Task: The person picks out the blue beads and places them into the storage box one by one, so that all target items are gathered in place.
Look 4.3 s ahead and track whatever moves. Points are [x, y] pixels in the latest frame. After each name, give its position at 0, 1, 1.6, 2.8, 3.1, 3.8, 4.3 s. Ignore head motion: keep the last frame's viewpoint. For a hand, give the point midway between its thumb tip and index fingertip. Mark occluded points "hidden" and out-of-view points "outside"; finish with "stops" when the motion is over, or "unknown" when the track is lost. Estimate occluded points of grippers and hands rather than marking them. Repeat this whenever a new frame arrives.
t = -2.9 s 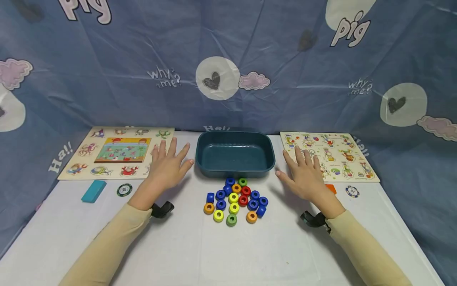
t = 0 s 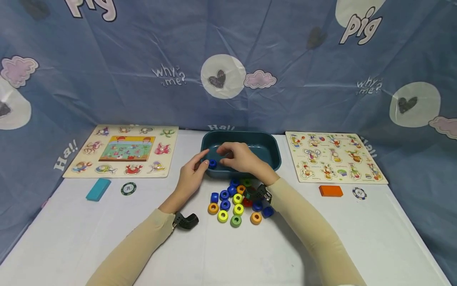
blue bead: [268, 212] [269, 212] [272, 210] [223, 158] stops
right hand: [214, 157] [263, 213] [266, 212] [217, 159] [217, 158] [221, 154] [217, 184]

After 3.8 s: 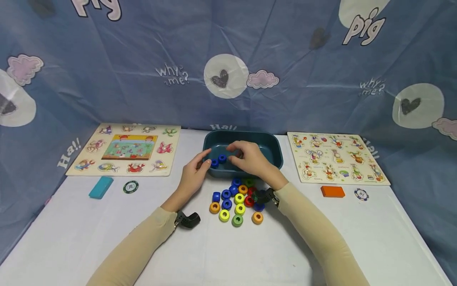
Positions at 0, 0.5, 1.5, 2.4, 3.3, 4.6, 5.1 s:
blue bead: [216, 197] [216, 197] [215, 194] [231, 159] [227, 162] stops
blue bead: [233, 190] [233, 190] [233, 190] [233, 190] [233, 190] [233, 189] [237, 169]
right hand: [223, 154] [219, 183] [207, 195] [225, 160] [229, 158] [224, 192] [226, 172]

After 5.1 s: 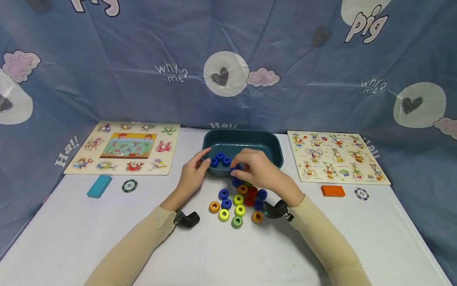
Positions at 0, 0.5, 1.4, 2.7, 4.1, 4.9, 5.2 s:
blue bead: [236, 168] [236, 154] [225, 150] stops
blue bead: [237, 182] [237, 182] [237, 182] [232, 188] [228, 188] [238, 151] [237, 155]
right hand: [226, 171] [229, 153] [232, 157] [226, 188] [220, 187] [232, 150] [232, 155]

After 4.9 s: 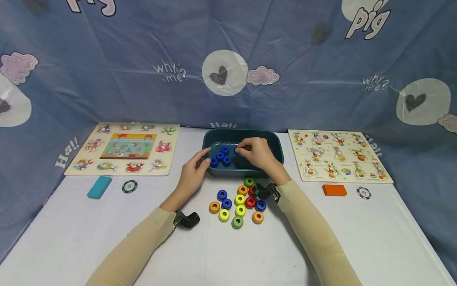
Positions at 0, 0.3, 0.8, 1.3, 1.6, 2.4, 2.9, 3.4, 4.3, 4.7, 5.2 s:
blue bead: [222, 195] [222, 195] [222, 195] [222, 195] [222, 195] [221, 196] [221, 195] [222, 195] [242, 148] [244, 155] [240, 159]
right hand: [231, 150] [232, 155] [231, 157] [231, 155] [225, 155] [217, 195] [218, 196] [218, 198] [236, 149] [239, 156] [238, 159]

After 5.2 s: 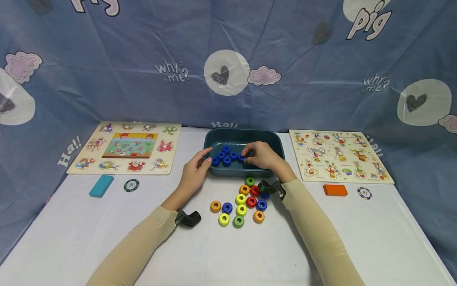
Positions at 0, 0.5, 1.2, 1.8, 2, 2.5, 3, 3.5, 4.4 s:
blue bead: [227, 207] [227, 207] [227, 207] [224, 208] [224, 208] [225, 181] [247, 148] [245, 159] [242, 157]
right hand: [239, 159] [240, 153] [222, 205] [221, 210] [221, 211] [223, 183] [242, 151] [242, 158] [240, 156]

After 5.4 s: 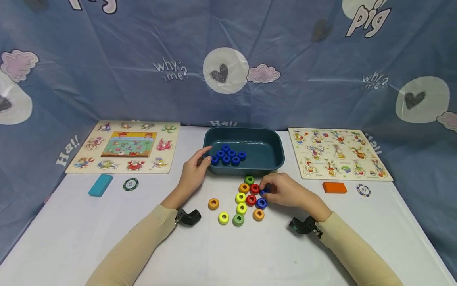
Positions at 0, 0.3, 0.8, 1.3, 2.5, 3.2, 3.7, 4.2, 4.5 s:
blue bead: [264, 192] [264, 191] [266, 174] [255, 144] [247, 157] stops
right hand: [257, 193] [258, 194] [259, 176] [248, 146] [244, 156] [241, 155] [254, 196] [258, 207] [257, 207]

